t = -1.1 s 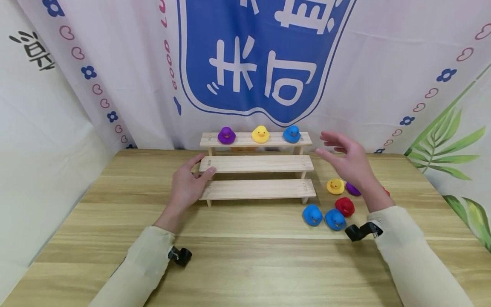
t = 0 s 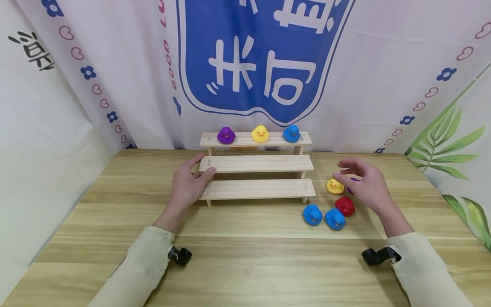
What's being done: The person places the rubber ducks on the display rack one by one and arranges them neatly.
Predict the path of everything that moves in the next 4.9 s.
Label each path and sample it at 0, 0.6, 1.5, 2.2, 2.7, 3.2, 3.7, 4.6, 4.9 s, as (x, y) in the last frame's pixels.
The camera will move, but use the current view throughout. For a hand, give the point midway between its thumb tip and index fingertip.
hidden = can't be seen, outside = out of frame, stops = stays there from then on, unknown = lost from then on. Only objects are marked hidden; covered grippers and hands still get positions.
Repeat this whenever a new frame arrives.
yellow rubber duck: (335, 187) (335, 187) (334, 186) (332, 187) (333, 178) (332, 175) (329, 173) (317, 163) (310, 159)
right hand: (329, 167) (328, 176) (326, 182) (324, 184) (326, 177) (325, 172) (322, 171) (309, 160) (302, 157)

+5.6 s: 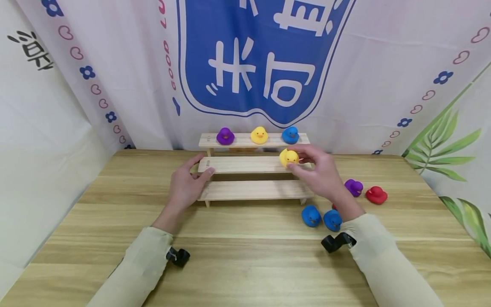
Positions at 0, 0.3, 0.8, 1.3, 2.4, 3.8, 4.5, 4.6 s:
yellow rubber duck: (289, 158) (280, 158) (268, 157) (257, 158) (231, 162) (226, 163) stops
right hand: (281, 156) (272, 157) (260, 156) (247, 157) (222, 161) (231, 157) (262, 154) (268, 153)

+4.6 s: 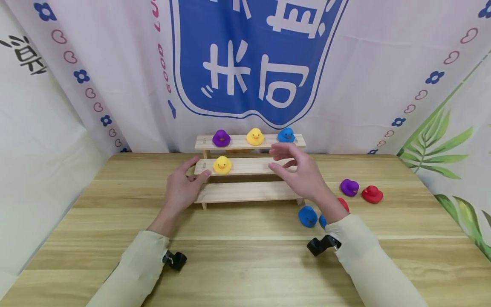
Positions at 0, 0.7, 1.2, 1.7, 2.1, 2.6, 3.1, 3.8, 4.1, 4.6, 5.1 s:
purple rubber duck: (349, 188) (349, 188) (349, 188) (349, 188) (349, 188) (349, 188) (349, 187) (349, 181) (346, 176) (335, 171) (325, 171)
right hand: (264, 155) (299, 154) (324, 157) (340, 163) (344, 170) (343, 179) (341, 186) (342, 181) (339, 174) (328, 169) (318, 170)

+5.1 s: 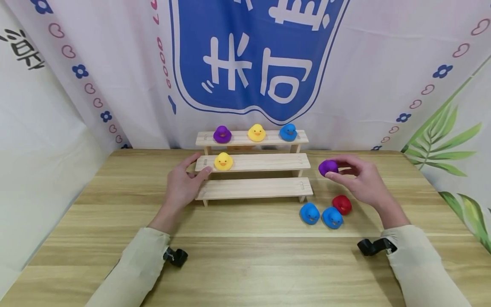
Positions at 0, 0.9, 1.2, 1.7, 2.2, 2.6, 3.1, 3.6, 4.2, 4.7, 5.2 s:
purple rubber duck: (328, 168) (311, 161) (298, 160) (284, 158) (271, 156) (263, 158) (259, 160) stops
right hand: (320, 166) (304, 160) (292, 159) (277, 156) (262, 155) (253, 157) (249, 158) (247, 158) (269, 154) (298, 152) (331, 159)

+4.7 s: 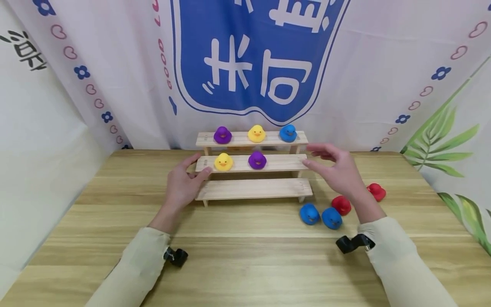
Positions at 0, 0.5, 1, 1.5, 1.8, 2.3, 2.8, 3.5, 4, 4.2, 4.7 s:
red rubber duck: (376, 192) (376, 192) (376, 192) (376, 192) (376, 192) (374, 192) (372, 191) (370, 189) (368, 188) (367, 188) (367, 183)
right hand: (298, 153) (330, 160) (351, 168) (364, 169) (366, 174) (364, 182) (359, 186) (360, 183) (356, 182) (355, 181) (354, 178)

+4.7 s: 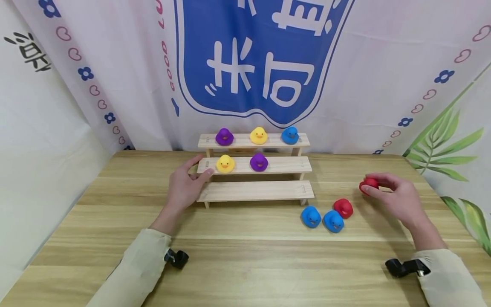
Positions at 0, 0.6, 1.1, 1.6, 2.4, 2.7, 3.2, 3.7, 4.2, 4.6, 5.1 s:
red rubber duck: (369, 186) (358, 179) (344, 172) (325, 164) (302, 161) (296, 162) stops
right hand: (356, 181) (348, 176) (335, 168) (317, 160) (293, 158) (287, 159) (284, 158) (290, 158) (304, 166) (311, 180) (311, 200)

